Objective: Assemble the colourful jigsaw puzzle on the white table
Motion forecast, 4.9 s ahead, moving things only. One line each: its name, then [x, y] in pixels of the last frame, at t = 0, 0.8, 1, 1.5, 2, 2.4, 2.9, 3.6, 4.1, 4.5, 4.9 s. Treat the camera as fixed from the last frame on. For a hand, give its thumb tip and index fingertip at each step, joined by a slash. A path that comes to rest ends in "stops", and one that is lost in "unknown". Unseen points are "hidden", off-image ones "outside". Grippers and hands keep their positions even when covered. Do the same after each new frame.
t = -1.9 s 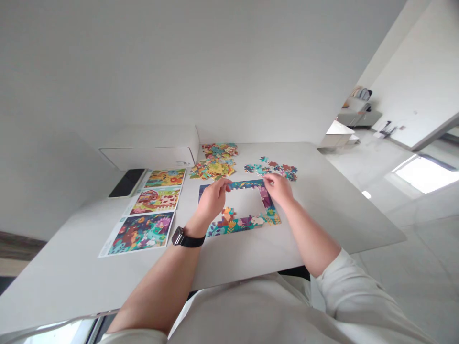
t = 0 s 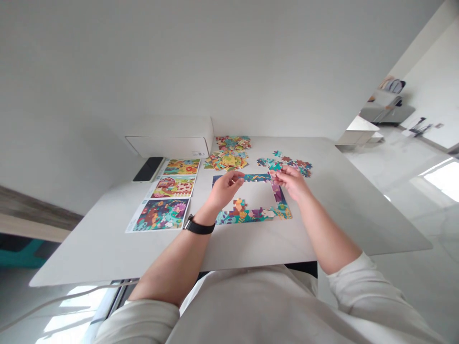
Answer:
teal and pink puzzle piece: [275, 176] [252, 180] [252, 180] [251, 178] [250, 178] [258, 184] [259, 191] [261, 195] [269, 193] stops
left hand: [243, 180]/[244, 178] [248, 183]/[243, 185] [248, 181]/[244, 185] [250, 182]/[244, 187] [251, 182]/[243, 185] [259, 189]/[252, 188] [255, 197]/[258, 184] [257, 198]/[264, 193] [265, 196]/[272, 193] stops
right hand: [275, 172]/[279, 173] [259, 182]/[257, 183] [254, 187]/[254, 187] [264, 177]/[266, 181] [273, 172]/[273, 176] [261, 183]/[261, 187] [259, 189]/[258, 185] [279, 178]/[276, 177] [281, 190]/[274, 189] stops

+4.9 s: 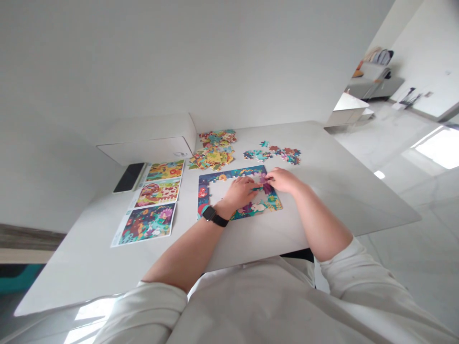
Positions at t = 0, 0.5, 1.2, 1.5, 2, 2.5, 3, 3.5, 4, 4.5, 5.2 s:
pink and purple puzzle piece: hidden hidden [290, 154] [290, 154] [287, 154] [284, 156] [284, 153] [276, 160] [258, 165] [243, 174] [242, 170]
left hand: [255, 192]/[262, 188] [253, 192]/[262, 188] [252, 192]/[259, 189] [252, 191]/[258, 185] [250, 187]/[255, 181] [249, 184]/[257, 179] [243, 176]/[248, 171] [236, 171]/[239, 167] [232, 162]/[235, 166] [240, 169]/[238, 174] [238, 171]/[233, 163]
right hand: [268, 181]/[264, 180] [264, 183]/[264, 179] [274, 170]/[273, 166] [283, 166]/[283, 160] [286, 159]/[287, 154] [283, 162]/[283, 156] [282, 154]/[278, 154] [277, 162]/[274, 161] [261, 158]/[259, 162] [247, 167]/[245, 166] [248, 173]/[244, 165]

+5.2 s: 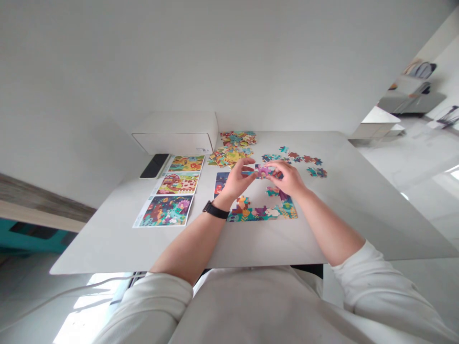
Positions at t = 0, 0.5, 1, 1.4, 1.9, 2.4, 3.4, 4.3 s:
pink and purple puzzle piece: [263, 172] [269, 175] [274, 182] [274, 185] stops
left hand: [257, 173]/[254, 164] [259, 180]/[260, 168] [262, 192]/[270, 184] [265, 198]/[274, 191] [267, 197]/[275, 191] [267, 196]/[274, 190] [267, 196]/[274, 189] [265, 196]/[271, 188]
right hand: [267, 176]/[264, 168] [271, 178]/[267, 172] [273, 184]/[271, 180] [275, 185]/[271, 182] [275, 185]/[271, 183] [275, 185]/[270, 183] [274, 185]/[270, 186] [273, 187]/[274, 190]

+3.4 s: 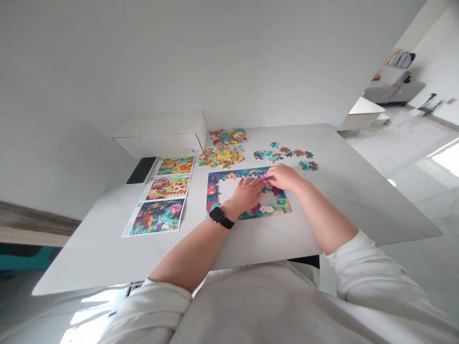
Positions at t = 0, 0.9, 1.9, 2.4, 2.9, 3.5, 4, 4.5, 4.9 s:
light turquoise puzzle piece: [277, 157] [277, 157] [277, 157] [272, 157] [264, 154] [251, 170] [253, 174] [251, 182] [252, 188]
left hand: [261, 194]/[267, 186] [259, 193]/[264, 185] [201, 142]/[210, 156] [194, 142]/[210, 161] [224, 150]/[225, 163] [247, 173]/[245, 173] [248, 175]/[248, 176] [249, 176]/[247, 178] [249, 183]/[247, 185]
right hand: [267, 182]/[264, 182] [266, 184]/[268, 186] [282, 163]/[278, 159] [272, 162]/[273, 159] [262, 158]/[270, 157] [254, 175]/[260, 172] [256, 173]/[260, 171] [252, 181]/[256, 178] [252, 186]/[254, 184]

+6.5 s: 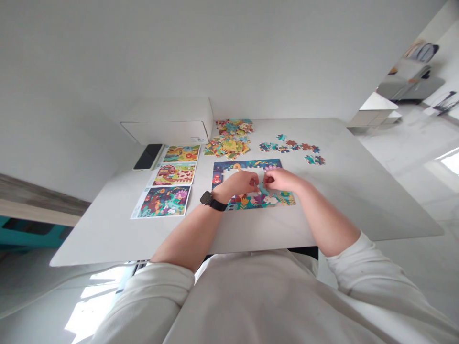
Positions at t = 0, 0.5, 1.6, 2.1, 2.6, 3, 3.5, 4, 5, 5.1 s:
light turquoise puzzle piece: [263, 187] [263, 188] [272, 189] stops
dark blue patterned puzzle piece: [311, 160] [311, 160] hidden [312, 159] [312, 158] [280, 150] [258, 165] [257, 166] [256, 163] [255, 162]
left hand: [258, 190]/[257, 186] [257, 191]/[256, 187] [248, 156]/[245, 167] [230, 140]/[231, 158] [231, 138]/[232, 157] [235, 140]/[234, 155] [255, 164]/[253, 163] [253, 166]/[251, 165] [216, 132]/[216, 139] [213, 130]/[214, 136]
right hand: [266, 188]/[264, 186] [266, 190]/[265, 186] [284, 159]/[282, 158] [318, 160]/[315, 153] [311, 156]/[313, 153] [283, 153]/[285, 149] [262, 168]/[263, 163] [260, 169]/[259, 163] [261, 171]/[259, 160] [260, 170]/[258, 158]

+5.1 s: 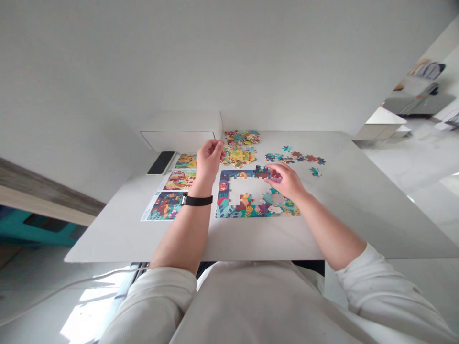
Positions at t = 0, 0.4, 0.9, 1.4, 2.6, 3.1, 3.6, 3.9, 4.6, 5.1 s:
dark blue patterned puzzle piece: [262, 172] [247, 171] [244, 177] [243, 182] [242, 184] [242, 184] [242, 183] [241, 183] [241, 183] [235, 181]
left hand: [224, 141]/[224, 146] [237, 168]/[235, 166] [240, 179]/[236, 175] [236, 186]/[239, 180] [234, 186]/[238, 181] [234, 185]/[239, 180] [225, 181]/[227, 174] [234, 189]/[236, 179] [217, 181]/[226, 178] [222, 184]/[227, 179]
right hand: [265, 179]/[264, 168] [253, 178]/[249, 166] [250, 185]/[247, 174] [249, 190]/[247, 180] [254, 188]/[248, 180] [252, 190]/[247, 186] [251, 191]/[245, 190] [251, 191]/[246, 190] [243, 187]/[237, 182] [238, 184]/[234, 181]

